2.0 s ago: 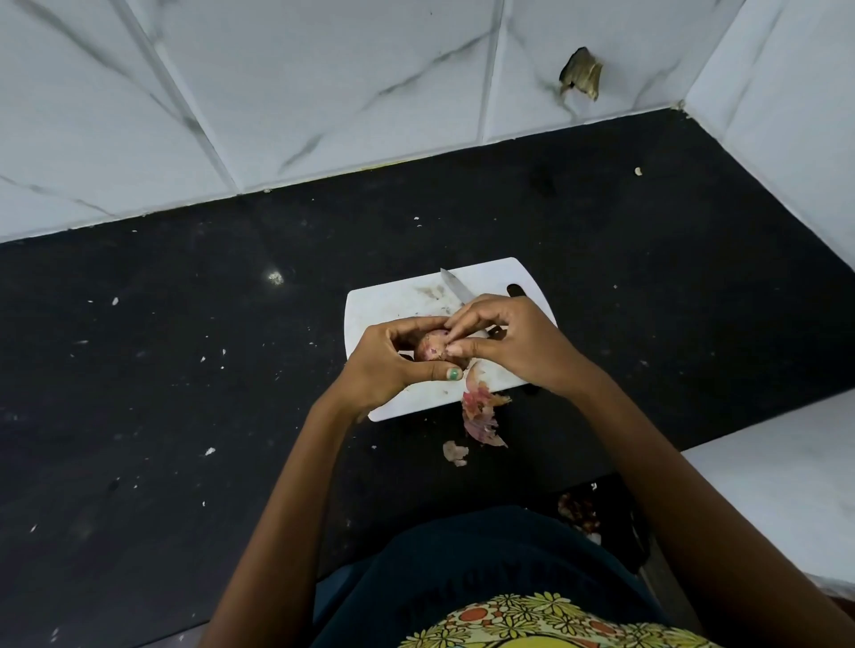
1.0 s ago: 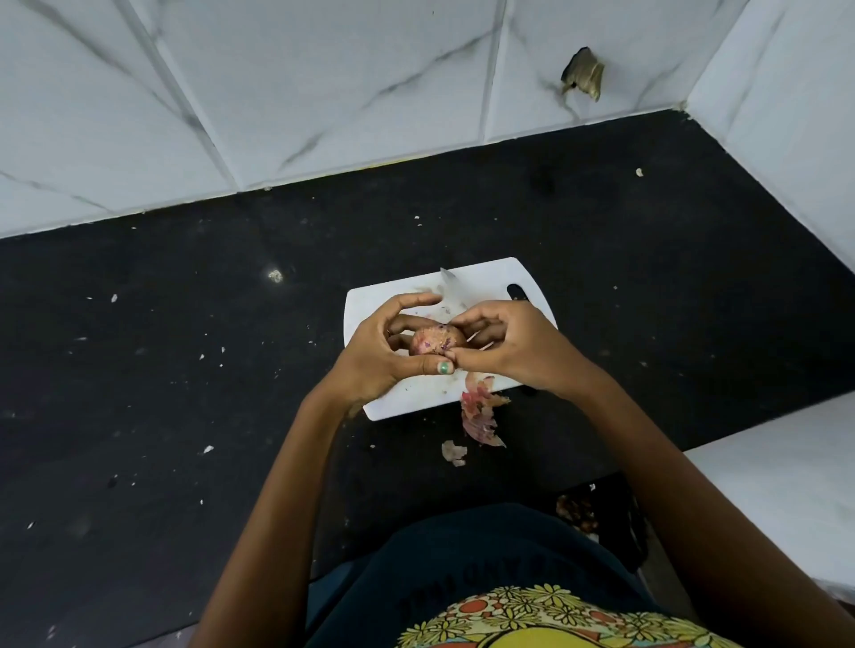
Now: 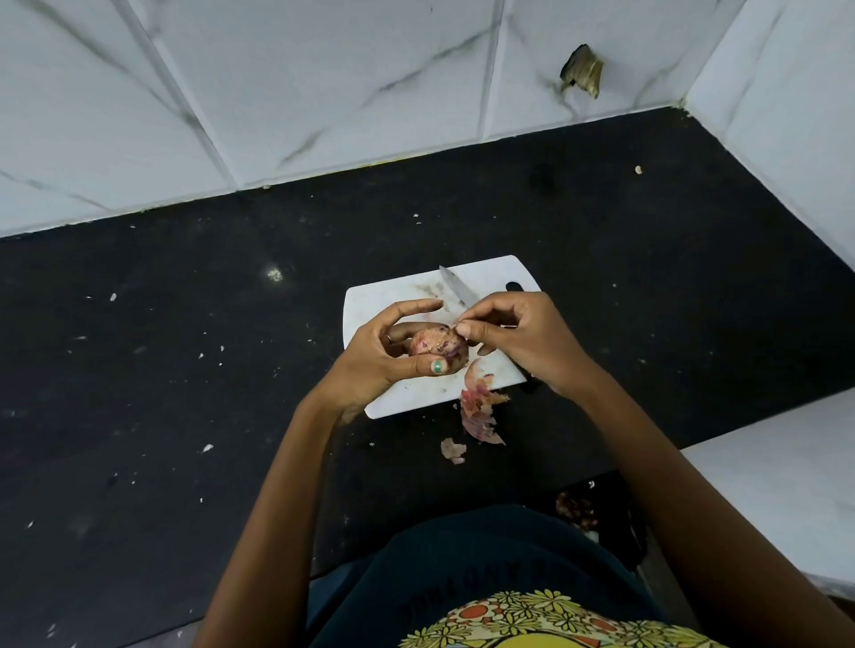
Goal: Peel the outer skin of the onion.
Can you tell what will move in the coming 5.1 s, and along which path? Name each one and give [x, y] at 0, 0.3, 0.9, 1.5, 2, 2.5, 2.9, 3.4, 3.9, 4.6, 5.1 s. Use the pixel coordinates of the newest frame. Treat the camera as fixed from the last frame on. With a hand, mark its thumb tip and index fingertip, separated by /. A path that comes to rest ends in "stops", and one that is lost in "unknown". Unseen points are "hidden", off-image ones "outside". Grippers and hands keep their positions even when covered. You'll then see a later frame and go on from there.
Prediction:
red onion with patchy purple skin: [438, 347] [441, 347] [433, 334] [435, 341] [438, 342] [438, 344] [433, 340] [439, 338] [435, 334] stops
left hand: [445, 367]/[441, 307] [445, 371]/[447, 310] [444, 359]/[443, 313] [444, 359]/[443, 317] [438, 367]/[445, 320] [438, 367]/[442, 323] [443, 364]/[442, 319] [453, 365]/[448, 318] [451, 357]/[441, 314] [443, 347]/[437, 310] [435, 345]/[437, 311]
right hand: [459, 327]/[455, 320] [475, 330]/[472, 326] [442, 344]/[443, 315] [470, 332]/[452, 316] [462, 337]/[456, 324] [462, 331]/[463, 321] [484, 352]/[470, 357] [447, 347]/[451, 318] [451, 327]/[455, 321] [439, 336]/[456, 327] [483, 334]/[486, 332]

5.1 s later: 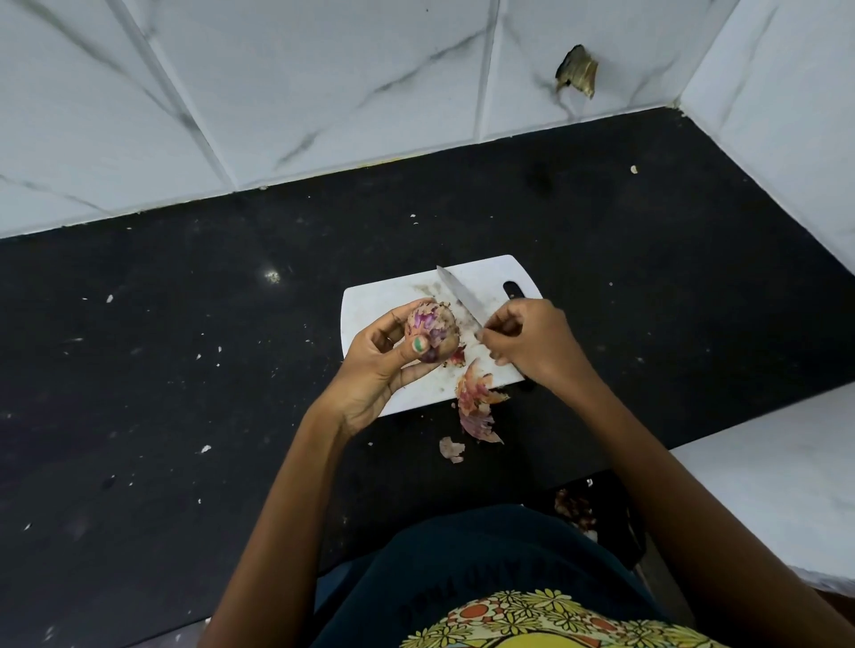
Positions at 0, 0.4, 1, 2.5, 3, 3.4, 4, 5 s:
red onion with patchy purple skin: [432, 329] [436, 331] [438, 335] [433, 312] [433, 318] stops
left hand: [432, 344]/[435, 310] [435, 342]/[440, 310] [435, 343]/[442, 311] [423, 315]/[432, 303] [422, 329]/[433, 310] stops
right hand: [480, 333]/[484, 331] [458, 317]/[460, 306] [468, 318]/[456, 311] [433, 328]/[441, 305] [448, 328]/[437, 312] [438, 333]/[434, 311] [446, 326]/[436, 310] [470, 331]/[471, 332]

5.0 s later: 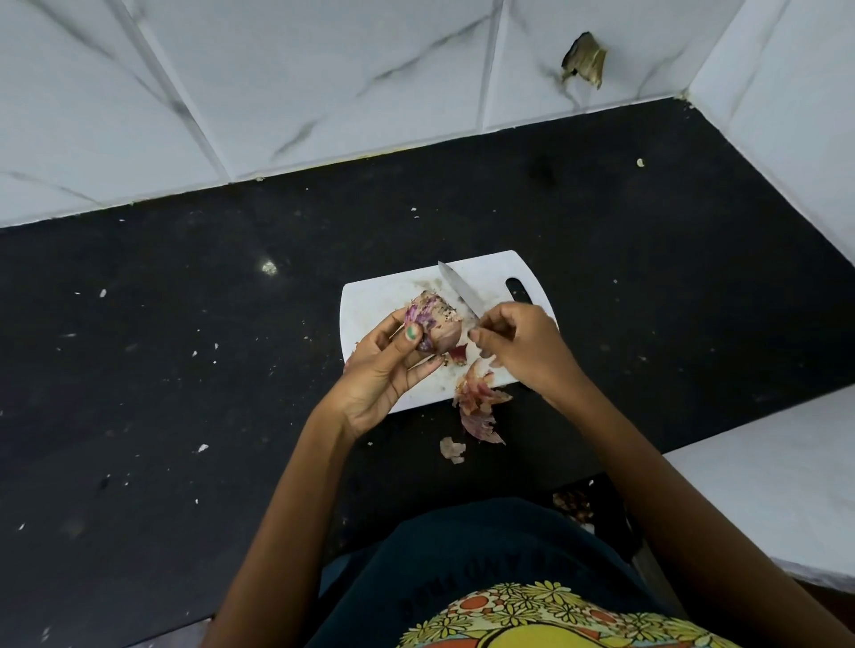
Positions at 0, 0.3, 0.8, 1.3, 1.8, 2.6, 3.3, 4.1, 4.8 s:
right hand: [472, 330]/[473, 332] [485, 339]/[482, 346] [447, 333]/[444, 302] [452, 329]/[445, 303] [454, 315]/[457, 309] [444, 331]/[448, 307] [439, 330]/[448, 308] [457, 323]/[459, 314] [469, 317]/[464, 315]

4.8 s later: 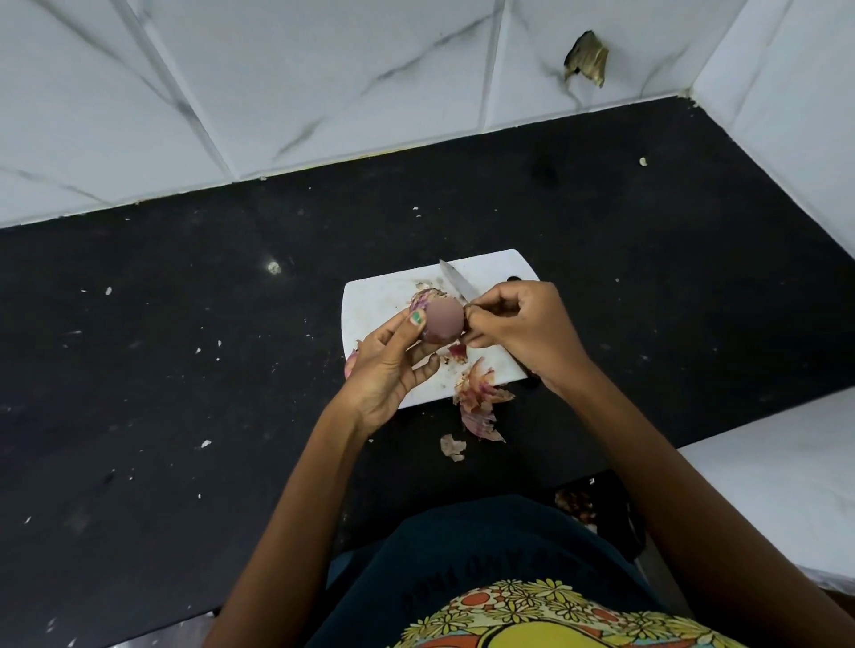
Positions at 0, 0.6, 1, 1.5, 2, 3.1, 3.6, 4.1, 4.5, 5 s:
left hand: [425, 316]/[439, 311] [421, 309]/[439, 307] [421, 310]/[437, 308] [417, 308]/[435, 308] [410, 301]/[448, 314] [413, 301]/[457, 313] [410, 297]/[457, 312] [410, 304]/[455, 318] [410, 302]/[449, 317] [425, 303]/[458, 312]
right hand: [468, 315]/[464, 313] [456, 315]/[459, 313] [466, 318]/[463, 318] [461, 314]/[462, 313] [490, 348]/[473, 328] [438, 334]/[447, 300] [436, 332]/[448, 295] [456, 310]/[454, 307] [476, 344]/[471, 337] [463, 321]/[458, 311]

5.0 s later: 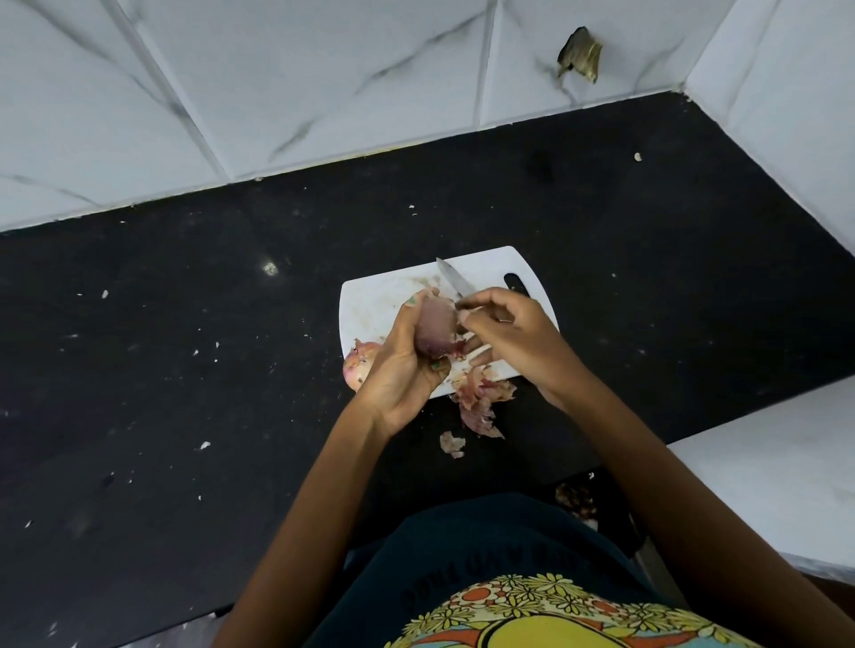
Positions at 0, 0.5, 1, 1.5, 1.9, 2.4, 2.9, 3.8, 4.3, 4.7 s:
left hand: [422, 300]/[455, 309] [417, 299]/[444, 301] [416, 295]/[446, 303] [424, 298]/[449, 306] [423, 297]/[445, 305] [405, 292]/[445, 307] [399, 295]/[446, 307] [402, 297]/[443, 309] [403, 288]/[448, 307] [399, 288]/[441, 304]
right hand: [460, 317]/[455, 307] [451, 325]/[447, 304] [459, 322]/[449, 303] [445, 325]/[449, 311] [439, 320]/[448, 309] [435, 322]/[445, 308] [440, 316]/[443, 304] [474, 356]/[486, 371] [429, 327]/[443, 310] [459, 320]/[451, 311]

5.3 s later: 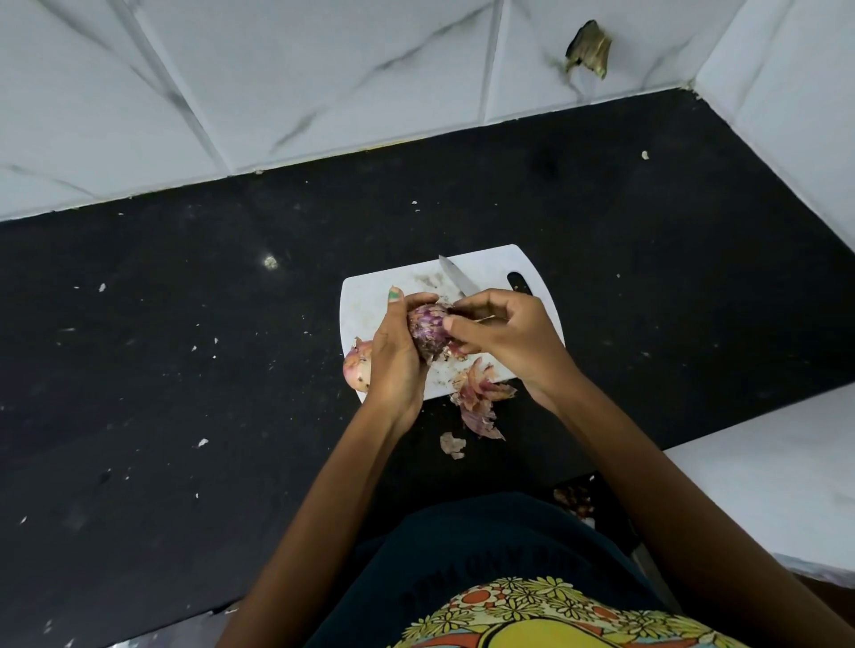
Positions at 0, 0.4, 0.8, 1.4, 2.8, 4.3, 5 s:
red onion with patchy purple skin: [430, 330] [430, 329] [425, 329] [434, 334] [439, 345] [435, 343] [439, 351]
left hand: [400, 290]/[441, 303] [399, 291]/[440, 304] [391, 291]/[433, 302] [406, 292]/[443, 309] [404, 301]/[448, 320] stops
right hand: [446, 324]/[450, 310] [458, 326]/[454, 309] [454, 333]/[453, 316] [437, 336]/[451, 313] [443, 345]/[448, 327] [442, 356]/[452, 324] [458, 355]/[456, 337]

